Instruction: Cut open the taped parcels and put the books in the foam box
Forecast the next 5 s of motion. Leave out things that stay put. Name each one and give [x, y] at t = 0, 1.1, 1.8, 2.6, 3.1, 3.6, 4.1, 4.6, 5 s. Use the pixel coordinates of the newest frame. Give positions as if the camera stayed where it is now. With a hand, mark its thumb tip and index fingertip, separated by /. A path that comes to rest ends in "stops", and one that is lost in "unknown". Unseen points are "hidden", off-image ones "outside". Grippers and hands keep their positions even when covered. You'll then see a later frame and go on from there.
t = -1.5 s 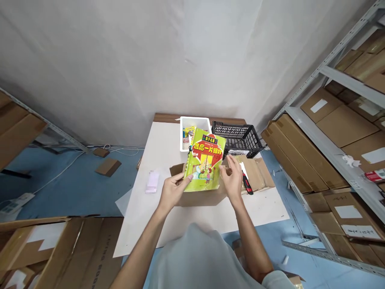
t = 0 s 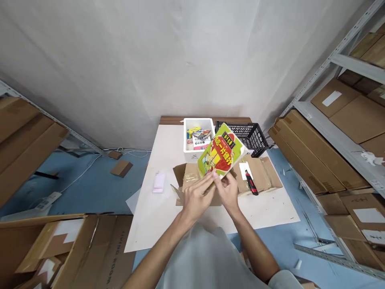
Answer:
green picture book: [221, 153] [202, 187] [208, 173] [206, 203] [196, 139] stops
opened long cardboard box: [192, 183] [192, 183] [192, 183] [192, 183] [192, 183] [210, 183] [211, 187] [214, 186] [193, 193]
left hand: [216, 185]/[220, 176] [180, 173]/[180, 172] [188, 181]/[187, 170] [184, 208]/[187, 206] [175, 148]/[175, 141] [180, 200]/[177, 199] [180, 197]/[179, 195] unknown
right hand: [212, 174]/[211, 167] [222, 178]/[217, 174] [228, 176]/[225, 168] [223, 200]/[219, 198] [213, 150]/[216, 142] [224, 189]/[227, 178] [225, 193]/[229, 183] [234, 193]/[240, 186] [228, 200]/[229, 197]

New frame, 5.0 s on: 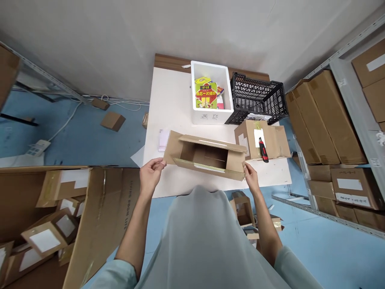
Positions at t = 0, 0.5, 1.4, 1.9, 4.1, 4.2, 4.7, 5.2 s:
opened long cardboard box: [206, 156] [212, 157] [209, 157] [249, 157] [207, 157] [211, 160] [290, 204] [356, 271]
translucent white wrapping sheet: [150, 151] [143, 146] [158, 160] [331, 168] [209, 155] [228, 158] outside outside
left hand: [166, 161]/[164, 160] [155, 153]/[152, 150] [155, 154]/[150, 158] [232, 150]/[217, 154] unknown
right hand: [243, 165]/[240, 162] [253, 165]/[253, 163] [220, 157]/[220, 149] [216, 174]/[216, 143] [237, 172]/[240, 166] [242, 178]/[244, 169] [319, 242]/[315, 224] outside

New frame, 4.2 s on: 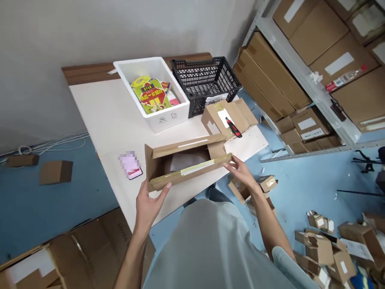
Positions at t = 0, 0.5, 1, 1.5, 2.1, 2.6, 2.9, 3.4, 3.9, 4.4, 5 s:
opened long cardboard box: [186, 162] [271, 166] [332, 185] [250, 191] [250, 191] [250, 191] [250, 191] hidden hidden hidden hidden
translucent white wrapping sheet: [185, 161] [267, 165] [328, 182] hidden hidden hidden hidden hidden hidden hidden hidden
red and black utility knife: [233, 128] [233, 128] [233, 128] [233, 128] [233, 128] [233, 128] [233, 128] [232, 125] [239, 114] [244, 115] [244, 115]
left hand: [169, 182]/[159, 176] [251, 176]/[235, 168] [316, 178]/[310, 168] [287, 182]/[284, 176] [243, 172]/[238, 167] [214, 168]/[211, 164] [218, 156]/[214, 154] [230, 135]/[224, 133] [228, 135]/[224, 133] [226, 139]/[221, 136] [226, 143]/[220, 138]
right hand: [224, 164]/[224, 154] [302, 182]/[295, 169] [346, 216]/[335, 211] [311, 201]/[301, 200] [264, 158]/[258, 156] [240, 147]/[237, 146] [240, 134]/[237, 131] [236, 131]/[232, 126] [242, 122]/[239, 119] [240, 129]/[237, 127] [239, 132]/[238, 132]

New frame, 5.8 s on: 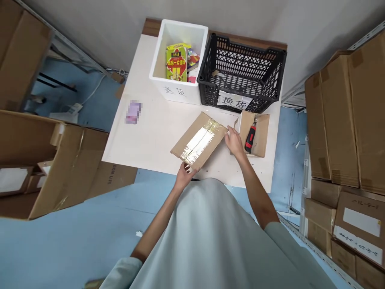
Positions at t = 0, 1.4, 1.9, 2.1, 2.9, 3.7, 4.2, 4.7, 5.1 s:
long parcel with shiny yellow tape: [199, 142] [168, 132] [167, 135] [161, 141] [170, 144] [179, 143] [151, 142] [164, 144] [165, 153]
left hand: [199, 168]/[190, 160] [138, 137]/[143, 136] [134, 145]/[140, 142] [126, 145]/[133, 138] [143, 150]/[142, 139] [155, 155]/[156, 141] [125, 144]/[130, 141] [136, 143]/[134, 140] [136, 152]/[137, 150]
right hand: [226, 133]/[225, 126] [180, 144]/[182, 152] [175, 157]/[180, 158] [177, 155]/[184, 152] [187, 151]/[190, 147] [204, 150]/[204, 150] [145, 154]/[142, 147] [184, 146]/[184, 148] [186, 157]/[189, 160]

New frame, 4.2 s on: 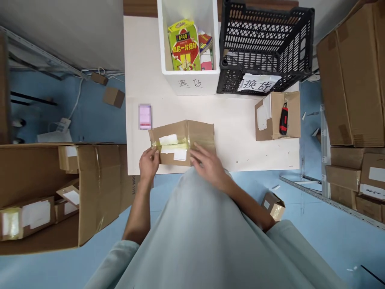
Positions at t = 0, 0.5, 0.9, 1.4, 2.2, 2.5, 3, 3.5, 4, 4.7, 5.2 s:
red and black utility knife: [283, 120] [283, 120] [283, 120] [283, 120] [292, 117] [281, 117] [240, 136] [223, 138] [175, 147] [171, 146] [172, 145]
long parcel with shiny yellow tape: [182, 143] [194, 142] [197, 151] [198, 141] [197, 142] [197, 142] [197, 142] [189, 143] [185, 143] [185, 143] [190, 143]
small parcel with clear tape: [277, 116] [277, 116] [277, 116] [277, 116] [272, 114] [261, 112] stops
left hand: [158, 151]/[159, 147] [168, 147]/[164, 145] [172, 157]/[170, 154] [198, 132]/[192, 125] [270, 139]/[267, 126] [260, 137]/[254, 124] [176, 144]/[170, 137] [164, 148]/[162, 140] [164, 148]/[167, 140] stops
right hand: [193, 157]/[187, 150] [221, 140]/[219, 142] [225, 151]/[226, 153] [261, 131]/[259, 128] [289, 123]/[289, 122] [278, 122]/[277, 120] [236, 144]/[232, 145] [219, 144]/[220, 143] [175, 150]/[180, 145] [171, 148]/[178, 144] [180, 144]/[181, 144]

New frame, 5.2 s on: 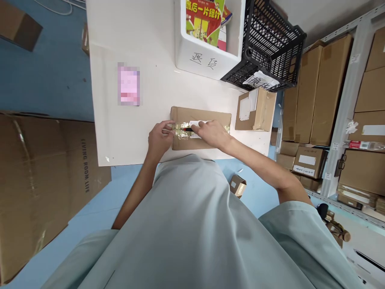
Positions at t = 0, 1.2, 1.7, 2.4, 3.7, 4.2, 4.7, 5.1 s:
red and black utility knife: [191, 129] [236, 135] [244, 139] [246, 141] [247, 136] stops
long parcel with shiny yellow tape: [200, 129] [209, 135] [211, 137] [215, 138] [209, 134] stops
left hand: [173, 132]/[175, 123] [196, 125]/[190, 124] [197, 127]/[194, 127] [201, 128]/[198, 128] [194, 126]/[191, 127] stops
right hand: [201, 129]/[195, 129] [247, 142]/[231, 134] [256, 147]/[239, 137] [251, 146]/[242, 139] [255, 140]/[244, 135] [255, 140]/[241, 134] [256, 143]/[243, 135] [253, 142]/[240, 134]

